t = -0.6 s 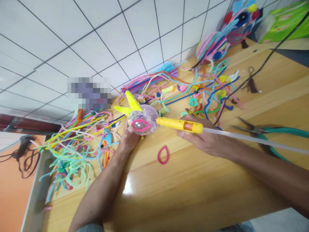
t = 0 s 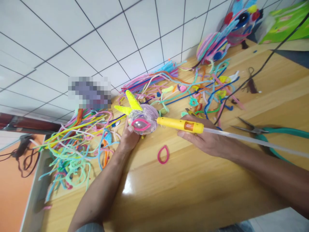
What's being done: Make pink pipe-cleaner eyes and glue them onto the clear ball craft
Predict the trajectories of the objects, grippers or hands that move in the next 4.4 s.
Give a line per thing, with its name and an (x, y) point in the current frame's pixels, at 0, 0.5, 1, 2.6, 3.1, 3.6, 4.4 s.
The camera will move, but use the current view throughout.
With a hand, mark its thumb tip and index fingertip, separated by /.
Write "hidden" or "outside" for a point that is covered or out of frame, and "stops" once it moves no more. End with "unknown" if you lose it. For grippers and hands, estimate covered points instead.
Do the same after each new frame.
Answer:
yellow hot glue gun: (183, 126) (184, 125) (182, 126) outside outside stops
left hand: (132, 125)/(136, 111) (131, 125)/(135, 109) (131, 125)/(136, 110) (138, 125)/(136, 117) (136, 125)/(135, 111) (133, 130)/(130, 118) (131, 131)/(133, 119)
right hand: (176, 130)/(183, 131) (177, 130)/(184, 132) (177, 131)/(184, 132) (288, 84)/(298, 88) (229, 134)/(229, 120) (141, 125)/(146, 110) (144, 121)/(145, 109)

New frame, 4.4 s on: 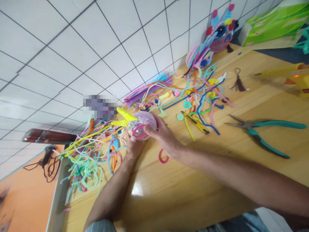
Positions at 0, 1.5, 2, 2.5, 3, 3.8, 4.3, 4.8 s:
left hand: (133, 134)/(135, 125) (136, 134)/(135, 123) (137, 134)/(136, 123) (138, 134)/(137, 122) (142, 133)/(139, 119) (143, 134)/(136, 115) (144, 134)/(138, 116) (144, 134)/(139, 114)
right hand: (140, 124)/(143, 115) (144, 122)/(142, 114) (143, 123)/(141, 118) (143, 124)/(141, 113) (147, 123)/(148, 121) (148, 122)/(149, 120) stops

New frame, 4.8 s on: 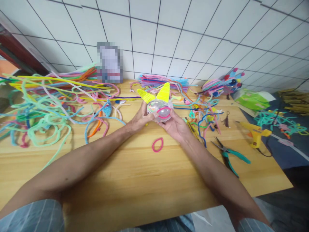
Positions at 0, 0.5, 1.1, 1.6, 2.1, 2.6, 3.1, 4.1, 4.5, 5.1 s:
left hand: (159, 115)/(157, 97) (159, 115)/(157, 95) (159, 115)/(159, 96) (158, 115)/(158, 97) (156, 114)/(158, 96) (157, 114)/(159, 95) (157, 115)/(163, 99) (156, 110)/(158, 94) stops
right hand: (168, 108)/(165, 106) (167, 108)/(164, 106) (166, 108)/(165, 104) (165, 107)/(164, 103) (166, 108)/(164, 106) (171, 112)/(160, 111) (169, 119)/(162, 108) (177, 104)/(181, 107) (182, 106)/(176, 101) (166, 115)/(164, 107)

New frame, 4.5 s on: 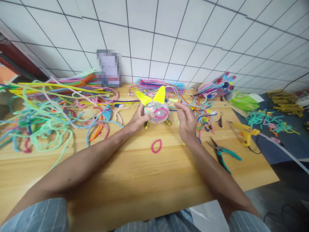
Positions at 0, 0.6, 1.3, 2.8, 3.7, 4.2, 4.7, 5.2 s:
left hand: (154, 115)/(153, 98) (155, 116)/(154, 99) (155, 115)/(152, 100) (157, 117)/(153, 100) (157, 119)/(153, 102) (158, 119)/(153, 103) (158, 118)/(152, 104) (158, 118)/(151, 105)
right hand: (178, 110)/(173, 104) (163, 118)/(161, 110) (162, 118)/(159, 111) (162, 119)/(159, 112) (159, 120)/(160, 113) (159, 120)/(160, 113) (160, 122)/(163, 122) (165, 121)/(165, 127)

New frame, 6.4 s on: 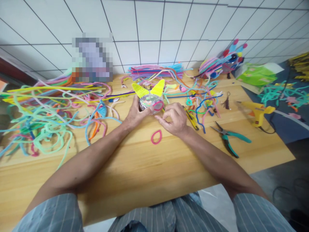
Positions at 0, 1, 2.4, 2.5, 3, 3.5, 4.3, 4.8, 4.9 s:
left hand: (154, 108)/(147, 95) (154, 108)/(147, 94) (154, 108)/(147, 95) (154, 108)/(147, 96) (154, 109)/(147, 95) (147, 105)/(137, 87) (160, 123)/(159, 121) (159, 128)/(153, 133) (154, 118)/(142, 129)
right hand: (156, 116)/(161, 118) (156, 116)/(160, 119) (156, 116)/(159, 119) (156, 115)/(161, 121) (157, 115)/(162, 121) (151, 119)/(161, 120) (151, 124)/(159, 117) (143, 155)/(140, 139) (148, 147)/(148, 143)

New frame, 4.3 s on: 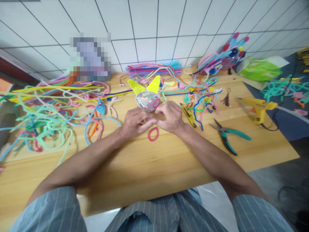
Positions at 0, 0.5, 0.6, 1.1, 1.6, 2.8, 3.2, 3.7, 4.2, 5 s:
clear ball craft with yellow ears: (148, 101) (148, 101) (148, 101) (148, 100) (149, 101) (149, 102) (151, 105) (153, 107) (155, 107) (156, 110)
left hand: (156, 120)/(154, 118) (153, 125)/(148, 130) (148, 115)/(137, 125) (156, 109)/(137, 87) (154, 107)/(146, 93) (144, 103)/(146, 88) (146, 105)/(148, 90) (149, 109)/(149, 91) (152, 111)/(151, 93) (148, 105)/(156, 103)
right hand: (147, 121)/(155, 114) (139, 151)/(137, 136) (143, 144)/(144, 140) (156, 116)/(164, 95) (156, 114)/(159, 97) (154, 111)/(158, 97) (156, 113)/(158, 103) (156, 115)/(158, 103) (158, 116)/(160, 103) (162, 117)/(160, 107)

